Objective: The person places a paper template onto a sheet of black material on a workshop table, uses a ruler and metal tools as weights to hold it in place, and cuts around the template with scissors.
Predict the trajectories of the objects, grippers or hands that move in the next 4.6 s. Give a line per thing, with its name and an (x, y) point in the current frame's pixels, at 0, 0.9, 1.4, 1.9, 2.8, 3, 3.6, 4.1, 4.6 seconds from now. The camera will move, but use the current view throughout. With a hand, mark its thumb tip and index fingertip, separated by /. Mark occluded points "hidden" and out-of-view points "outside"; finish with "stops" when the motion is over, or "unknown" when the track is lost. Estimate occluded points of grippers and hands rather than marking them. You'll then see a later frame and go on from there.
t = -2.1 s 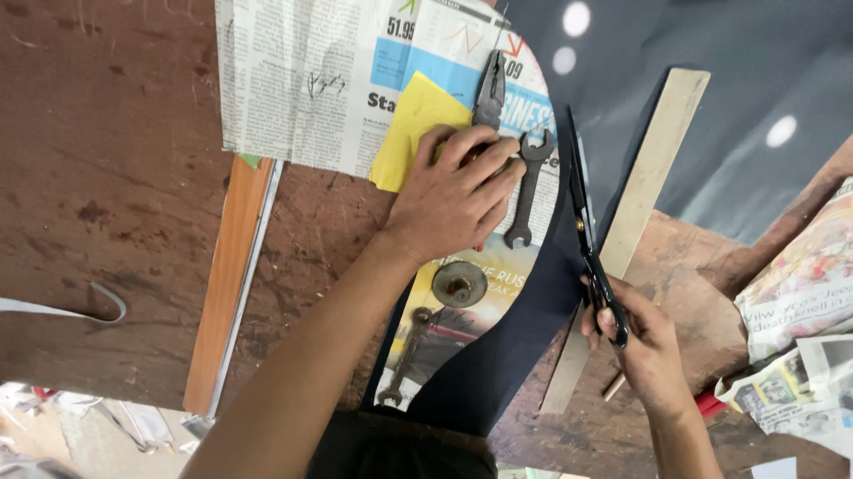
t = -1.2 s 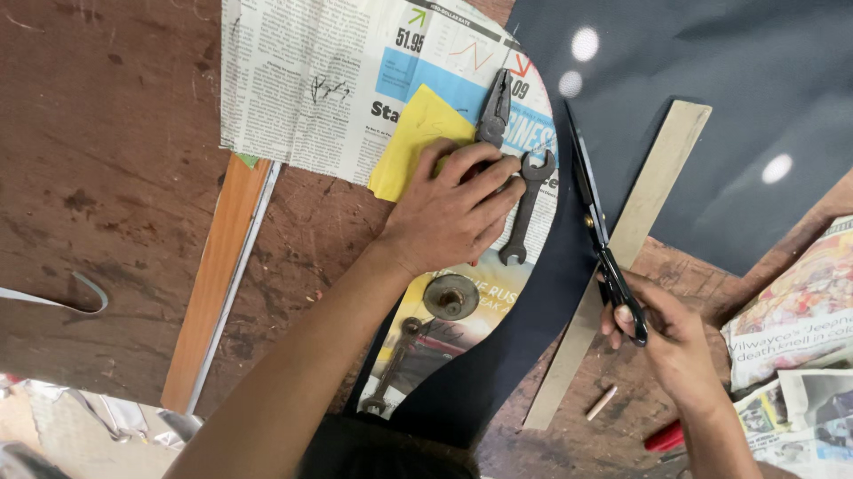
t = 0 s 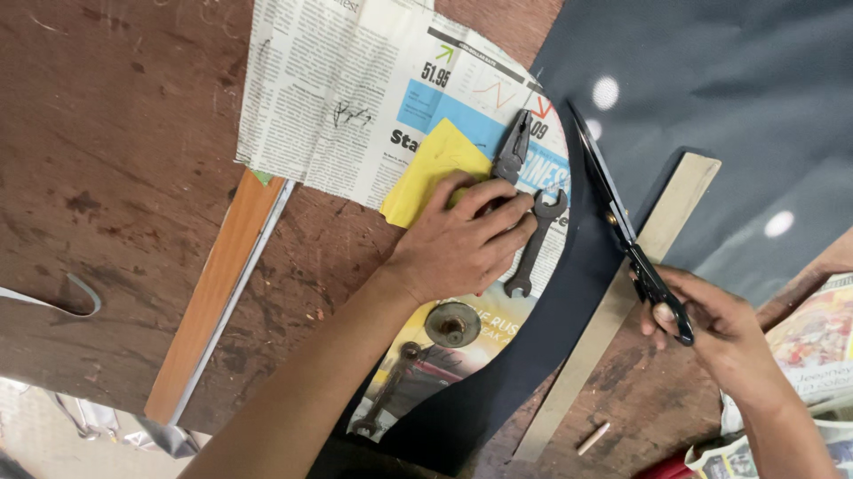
black-handled scissors: (629, 242) (650, 186) (747, 215) (628, 390) (612, 446) stops
curved newspaper template: (433, 197) (433, 197) (433, 197) (433, 197) (428, 198) (432, 183) (332, 66) (297, 114) (295, 115)
red-handled pliers: (507, 165) (507, 165) (507, 165) (509, 236) outside outside hidden hidden hidden
dark open-ended wrench: (534, 245) (534, 245) (534, 245) (534, 245) (534, 245) (534, 245) (534, 245) (542, 321) (548, 392)
silver combination wrench: (386, 390) (386, 390) (386, 390) (386, 390) (386, 390) (386, 390) (338, 323) (301, 347) (301, 347)
round metal weight: (452, 325) (452, 325) (452, 325) (452, 325) (453, 373) (465, 412) (482, 413) stops
left hand: (512, 254)/(524, 221) (517, 252)/(527, 215) (518, 242)/(534, 209) (516, 216)/(533, 187) (457, 288)/(473, 220) (457, 244)/(467, 222) (166, 121)/(100, 18) (327, 243)/(331, 153) (329, 268)/(333, 209)
right hand: (655, 306)/(639, 270) (693, 257)/(675, 218) (720, 318)/(713, 278) (578, 428)/(617, 421) (443, 394)/(457, 398) (454, 426)/(471, 431) (388, 397)/(408, 388) (455, 243)/(455, 196) (546, 386)/(567, 383)

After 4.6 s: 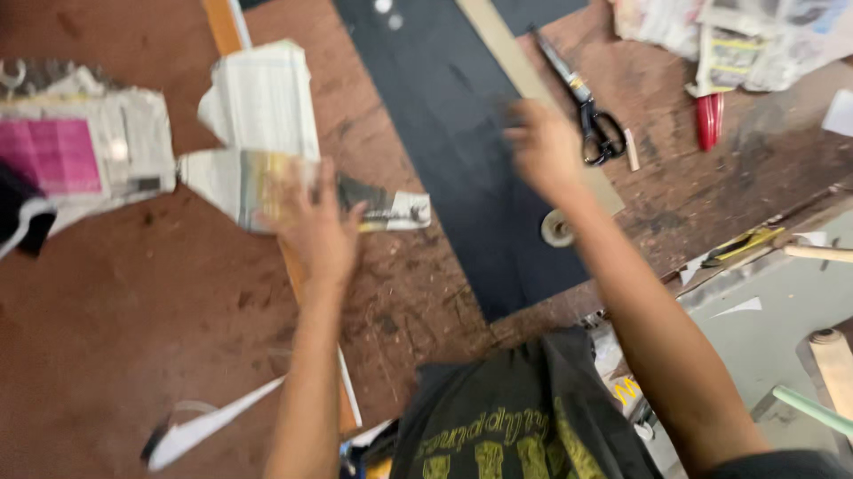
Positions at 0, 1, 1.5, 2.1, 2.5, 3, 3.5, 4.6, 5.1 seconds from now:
dark open-ended wrench: (513, 117) (630, 147) (677, 158) stops
white chalk stick: (632, 149) (628, 132) (602, 207) (489, 300) (479, 296) (495, 304) (493, 297) (545, 301) (578, 226)
left hand: (361, 208)/(325, 163) (504, 300)/(484, 249) (483, 308)/(473, 240) (480, 327)/(482, 251) (478, 322)/(484, 248) (484, 326)/(484, 249) (483, 327)/(490, 253) (498, 301)/(477, 240) (487, 246)/(474, 171)
right hand: (518, 125)/(517, 105) (630, 148)/(643, 133) (623, 240)/(606, 221) (497, 304)/(492, 293) (493, 308)/(487, 298) (505, 312)/(502, 302) (504, 308)/(500, 296) (562, 307)/(549, 301) (560, 243)/(568, 230)

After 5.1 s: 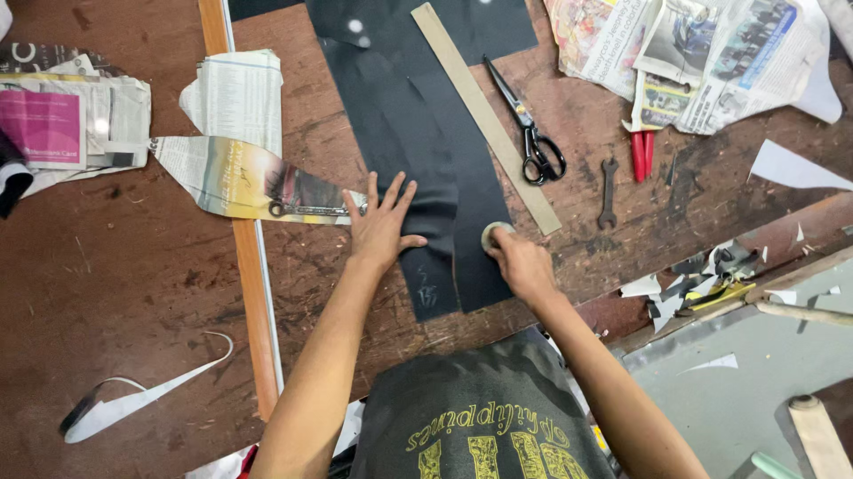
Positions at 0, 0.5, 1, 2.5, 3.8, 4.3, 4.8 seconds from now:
black-handled scissors: (529, 129) (529, 129) (529, 129) (550, 55) (589, 119) (557, 162) (543, 154)
round metal weight: (497, 238) (580, 128) (576, 76) (590, 83) stops
white chalk stick: (513, 241) (541, 175) (569, 109) (550, 109) stops
flat beige ruler: (485, 118) (485, 118) (485, 118) (472, 176) (467, 197) stops
curved black cut-out panel: (407, 186) (405, 209) stops
wide black offcut with white backing: hidden (473, 213) (473, 213) (473, 213) (537, 199) (464, 300) (455, 428)
left hand: (425, 251)/(415, 184) (417, 269)/(413, 265) (518, 232)/(502, 201) (506, 147)/(476, 126) (538, 172)/(540, 119) (447, 308)/(418, 273) (458, 478)/(440, 446)
right hand: (491, 252)/(499, 241) (580, 132)/(592, 131) (579, 81)/(587, 62) (600, 31)/(587, 45) (615, 137)/(611, 144) (579, 196)/(580, 174) (563, 190)/(566, 164)

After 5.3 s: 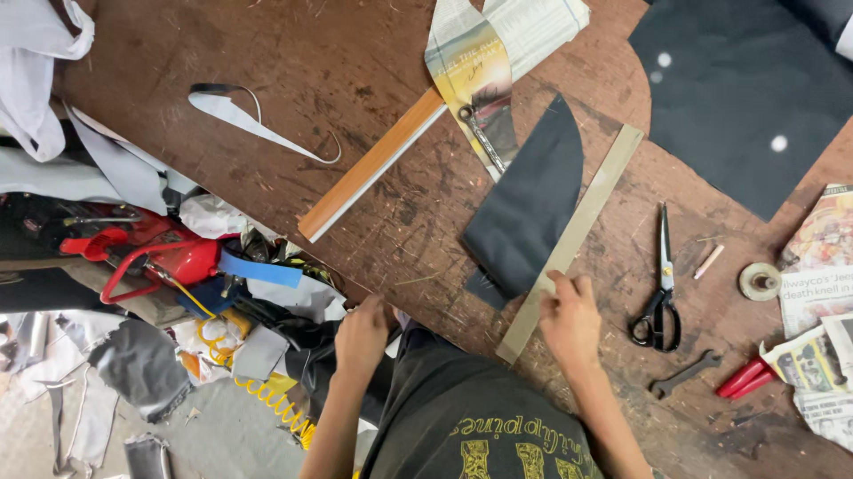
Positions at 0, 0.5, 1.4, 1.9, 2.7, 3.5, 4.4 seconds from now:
curved newspaper template: (482, 64) (482, 64) (523, 76) (536, 54) (552, 46) (576, 17) (509, 183)
silver combination wrench: (484, 142) (484, 142) (484, 142) (484, 142) (484, 142) (537, 144) hidden
flat beige ruler: (570, 243) (594, 249) stops
curved black cut-out panel: (525, 206) (539, 206) (449, 231) (460, 210) (442, 212) stops
thin curled white scrap strip: (253, 124) (251, 130) (288, 43) stops
left hand: (378, 312)/(378, 301) (342, 181)/(318, 144) (503, 116)/(504, 26) (553, 63)/(586, 31) (563, 28)/outside outside (466, 203)/(466, 174)
right hand: (546, 296)/(551, 274) (507, 260)/(518, 253) (500, 213)/(524, 194) (538, 230)/(550, 218) (570, 269)/(581, 259) (517, 158)/(576, 138) (425, 261)/(459, 229)

